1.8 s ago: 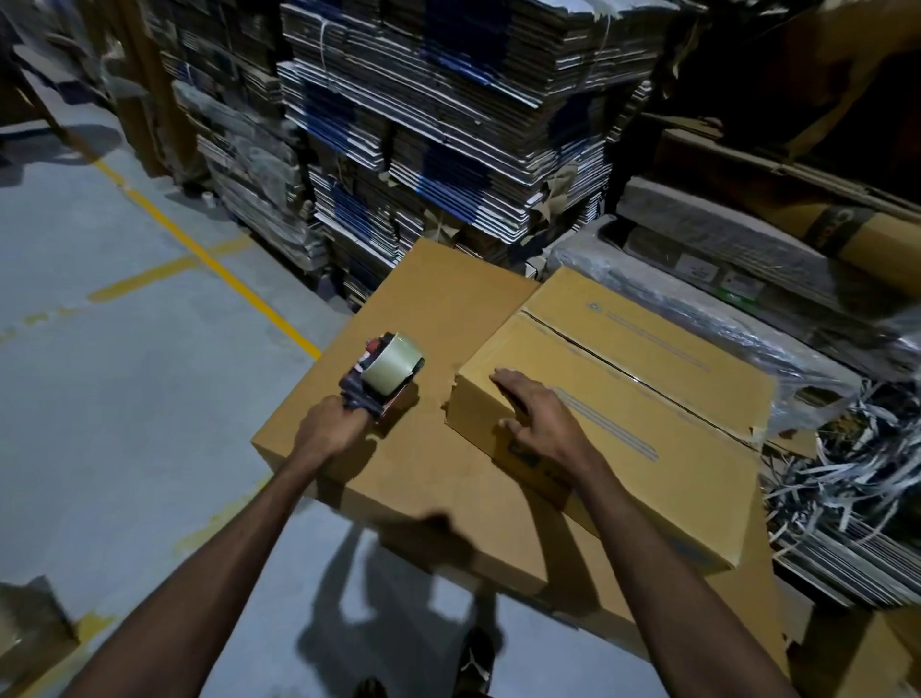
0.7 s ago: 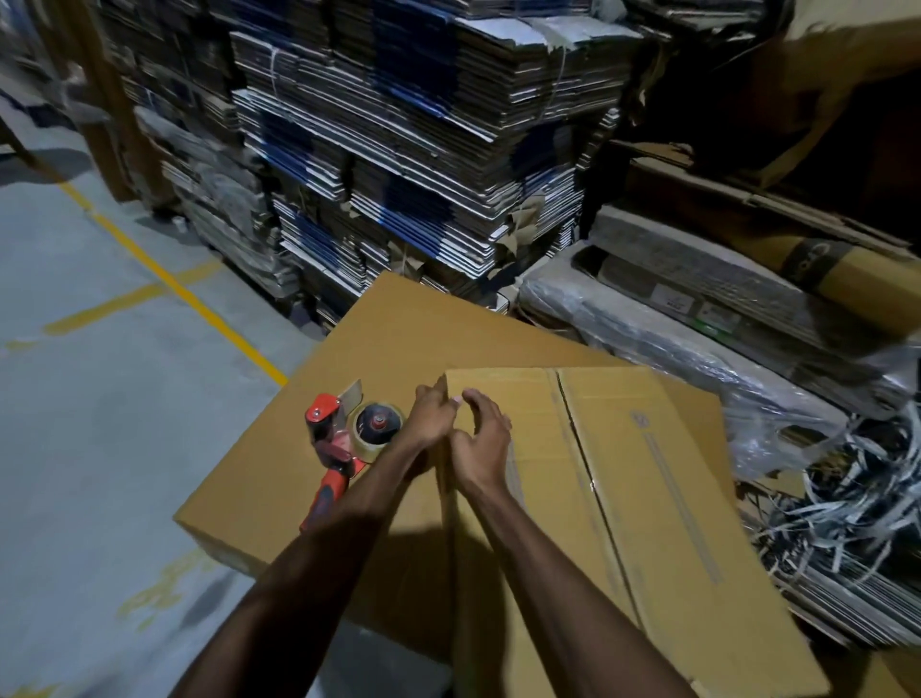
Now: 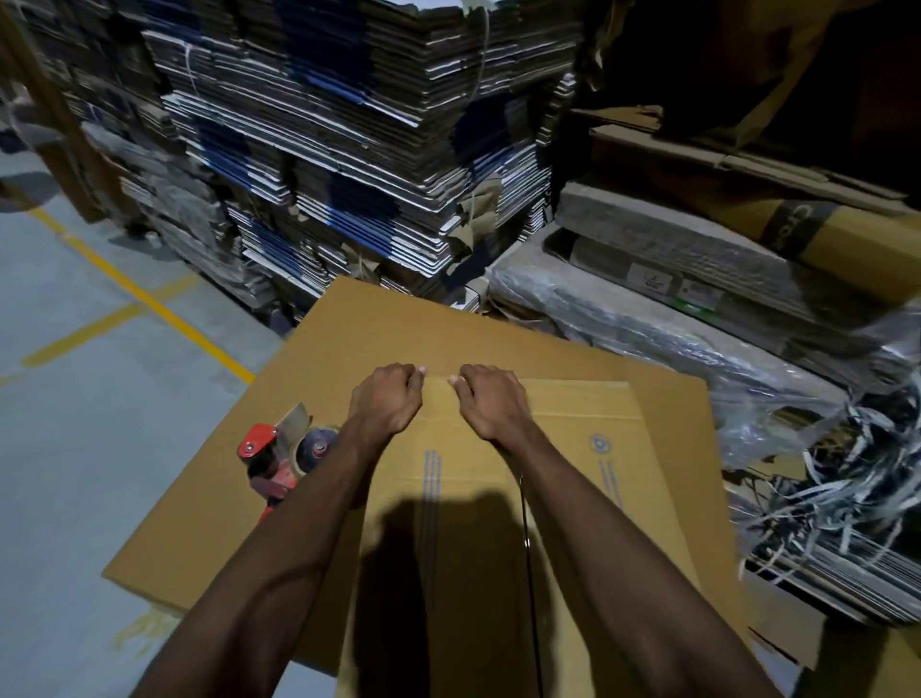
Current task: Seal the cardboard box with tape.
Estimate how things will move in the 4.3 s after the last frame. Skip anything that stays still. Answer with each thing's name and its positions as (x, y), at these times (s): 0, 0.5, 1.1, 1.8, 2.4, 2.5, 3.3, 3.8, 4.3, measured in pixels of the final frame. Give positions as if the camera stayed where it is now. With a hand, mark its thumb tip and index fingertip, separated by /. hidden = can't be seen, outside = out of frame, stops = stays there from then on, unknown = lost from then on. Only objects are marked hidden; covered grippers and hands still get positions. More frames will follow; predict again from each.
left hand: (422, 366)/(413, 387) (423, 365)/(414, 394) (424, 363)/(421, 383) (423, 361)/(420, 370) (425, 363)/(422, 384) (430, 361)/(427, 376) (427, 360)/(424, 376) (458, 361)/(456, 364) (513, 368)/(502, 368)
right hand: (455, 375)/(462, 387) (486, 365)/(494, 383) (596, 371)/(607, 403) (517, 370)/(534, 407) (593, 375)/(586, 396) (592, 371)/(583, 392) (600, 383)/(602, 398) (600, 387)/(601, 398) (568, 372)/(580, 388)

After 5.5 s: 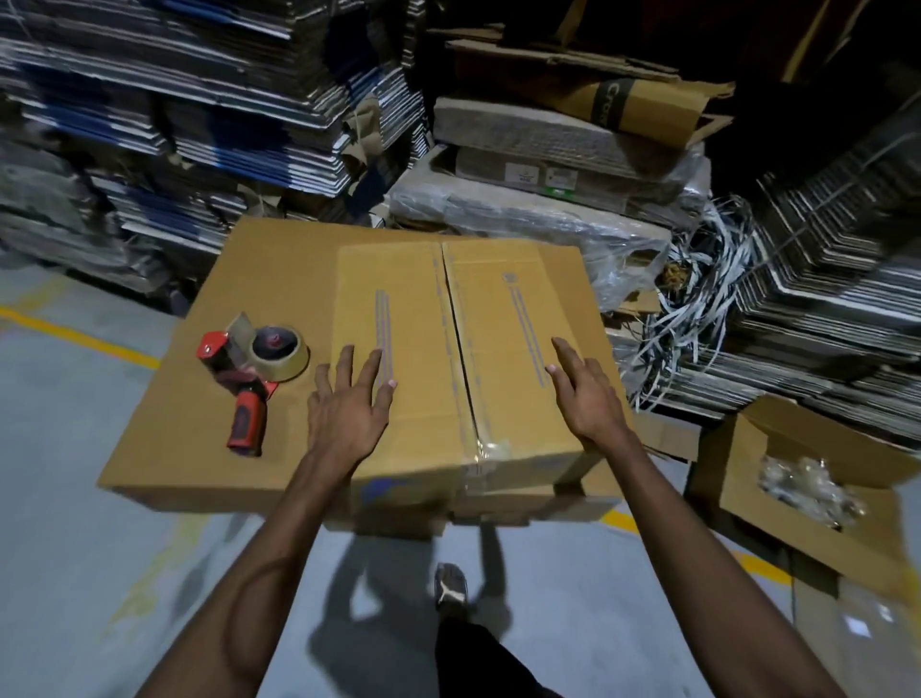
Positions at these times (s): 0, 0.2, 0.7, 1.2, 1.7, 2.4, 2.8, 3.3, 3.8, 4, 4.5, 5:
red tape dispenser: (250, 374) (250, 374) (250, 374) (250, 374) (250, 374) (256, 370) (256, 371) (237, 279) (271, 221) (274, 220) (286, 211) (325, 188)
cardboard box with grey print: (463, 367) (461, 365) (463, 380) (500, 388) (508, 378) (486, 315) (474, 321) (460, 316) (458, 318) (466, 327) (465, 341) (461, 340)
left hand: (389, 381)/(375, 351) (389, 452)/(373, 415) (476, 536)/(419, 477) (436, 506)/(407, 473) (448, 530)/(400, 448) (296, 382)/(252, 368) (261, 387)/(238, 392) (232, 295)/(237, 291) (270, 198)/(266, 220) (284, 194)/(281, 216) (307, 200)/(295, 214) (343, 190)/(324, 200)
right hand: (552, 364)/(557, 338) (564, 420)/(571, 389) (551, 484)/(576, 451) (476, 583)/(498, 504) (449, 521)/(454, 472) (348, 340)/(336, 303) (313, 316)/(310, 277) (303, 292)/(311, 270) (379, 235)/(395, 227) (416, 219)/(441, 211) (420, 237)/(443, 224) (377, 152)/(370, 141)

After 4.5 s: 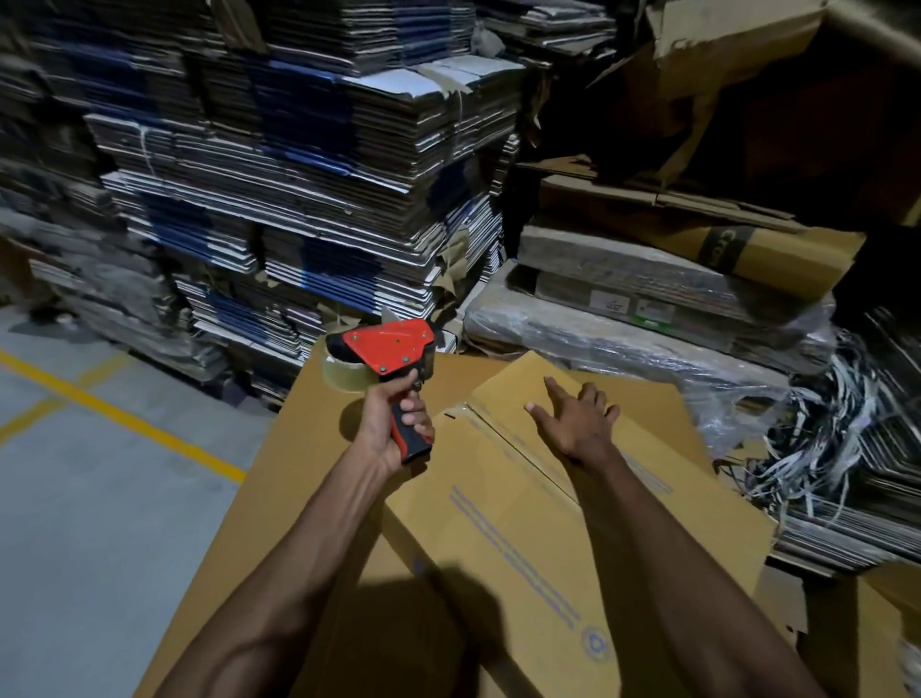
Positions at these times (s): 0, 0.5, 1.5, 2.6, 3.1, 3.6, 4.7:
red tape dispenser: (383, 367) (434, 345) (467, 325) (479, 324) (473, 343) (485, 345) (482, 352)
left hand: (420, 376)/(407, 395) (465, 371)/(445, 386) (489, 374)/(468, 379) (457, 385)/(449, 389) (452, 404)/(445, 408) (466, 405)/(458, 406) (459, 408)/(456, 407)
right hand: (528, 401)/(548, 379) (501, 323)/(490, 308) (561, 380)/(548, 397) (536, 322)/(543, 328) (540, 332)/(554, 341) (544, 337)/(561, 348) (524, 336)/(532, 362)

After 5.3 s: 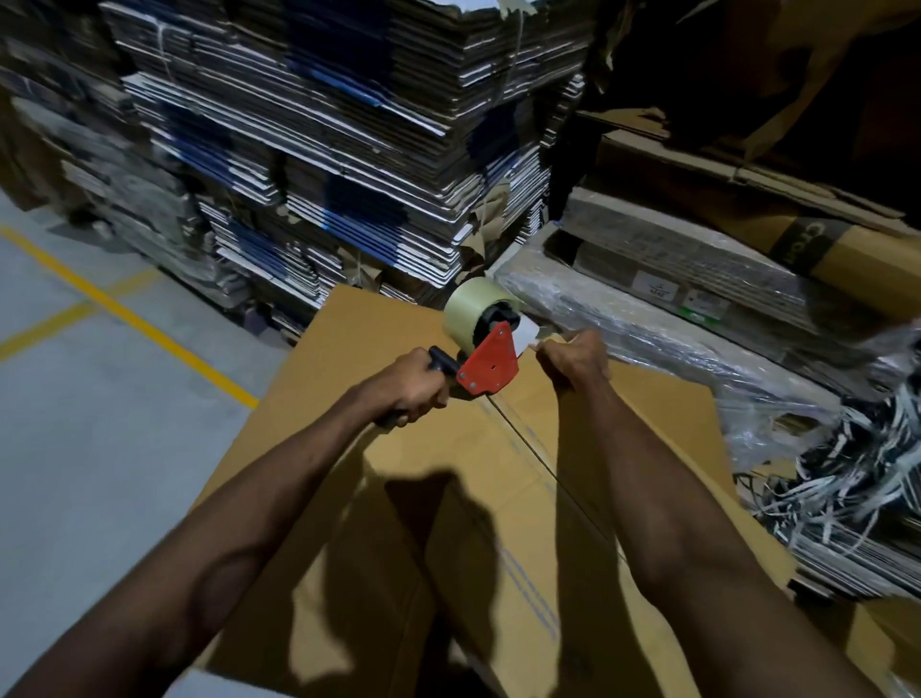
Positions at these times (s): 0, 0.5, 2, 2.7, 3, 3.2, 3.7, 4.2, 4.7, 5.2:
red tape dispenser: (478, 345) (407, 390) (395, 392) (352, 421) (350, 423) (343, 428) (316, 445) (327, 453) (303, 506) (281, 455)
cardboard box with grey print: (573, 511) (581, 518) (540, 549) (534, 558) (542, 554) (541, 555) (544, 553) (511, 588) (539, 568) (551, 559)
left hand: (434, 384)/(439, 401) (359, 441)/(366, 438) (336, 438)/(332, 451) (282, 474)/(276, 481) (271, 480)/(270, 488) (268, 487)/(265, 489) (238, 508)/(240, 512) (263, 509)/(250, 510) (235, 549)/(233, 533) (269, 521)/(250, 494)
right hand: (529, 341)/(557, 356) (526, 337)/(555, 352) (368, 496)/(444, 398) (346, 497)/(395, 415) (361, 480)/(403, 415) (363, 482)/(400, 418) (367, 485)/(402, 410) (312, 443)/(377, 401) (280, 514)/(352, 452) (377, 507)/(392, 447)

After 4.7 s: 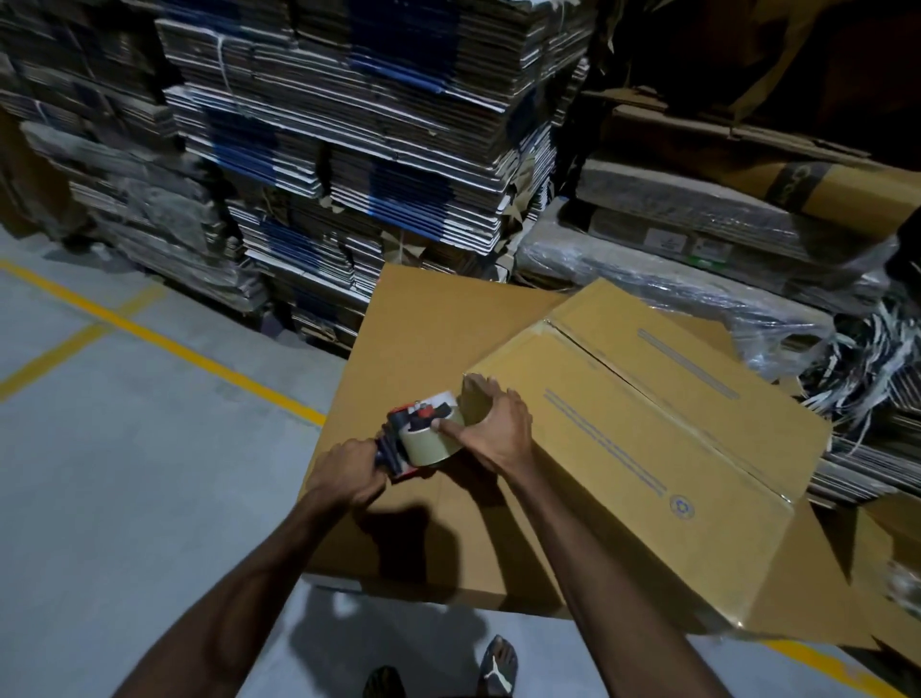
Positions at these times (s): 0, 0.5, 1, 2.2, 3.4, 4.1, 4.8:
red tape dispenser: (420, 436) (388, 400) (397, 403) stops
cardboard box with grey print: (648, 435) (650, 433) (665, 432) (643, 421) (648, 415) stops
left hand: (380, 468)/(372, 459) (395, 449)/(373, 431) (507, 406)/(496, 381) (523, 365)/(502, 376) (525, 327)/(503, 314) (529, 299)/(516, 286) (529, 298)/(519, 305)
right hand: (429, 424)/(467, 377) (495, 420)/(500, 370) (515, 429)/(515, 397) (531, 424)/(543, 386) stops

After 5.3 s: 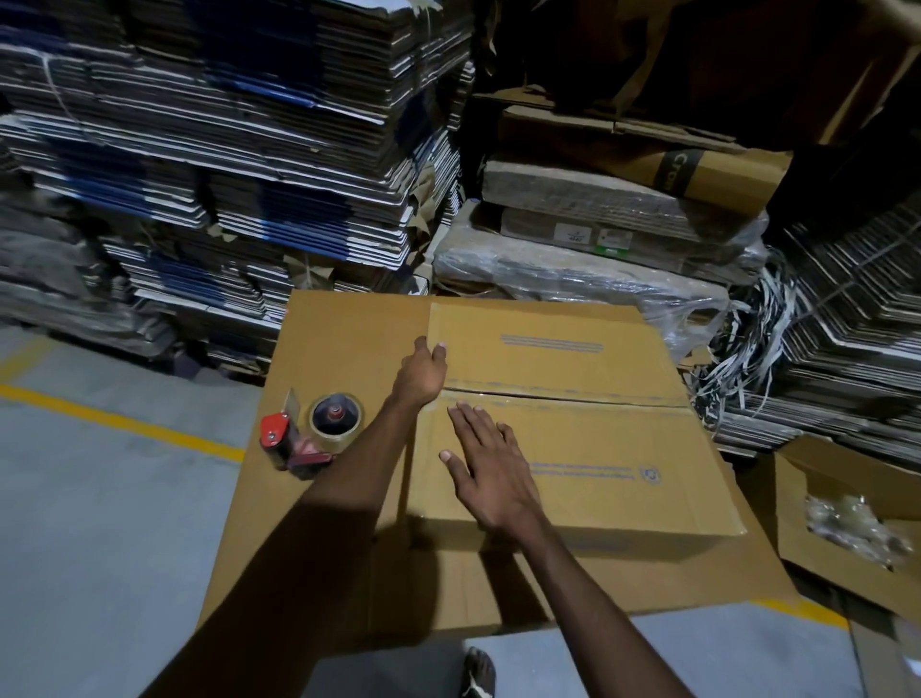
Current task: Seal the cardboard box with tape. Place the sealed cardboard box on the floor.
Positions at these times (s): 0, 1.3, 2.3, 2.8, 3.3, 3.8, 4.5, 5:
cardboard box with grey print: (564, 420) (572, 448) (587, 392) (608, 483) outside outside outside hidden
left hand: (441, 344)/(420, 341) (421, 419)/(376, 401) (533, 395)/(490, 376) (553, 546)/(480, 521) outside outside unknown
right hand: (447, 448)/(456, 405) (450, 415)/(466, 381) (608, 342)/(615, 317) (645, 444)/(643, 376) outside outside outside unknown

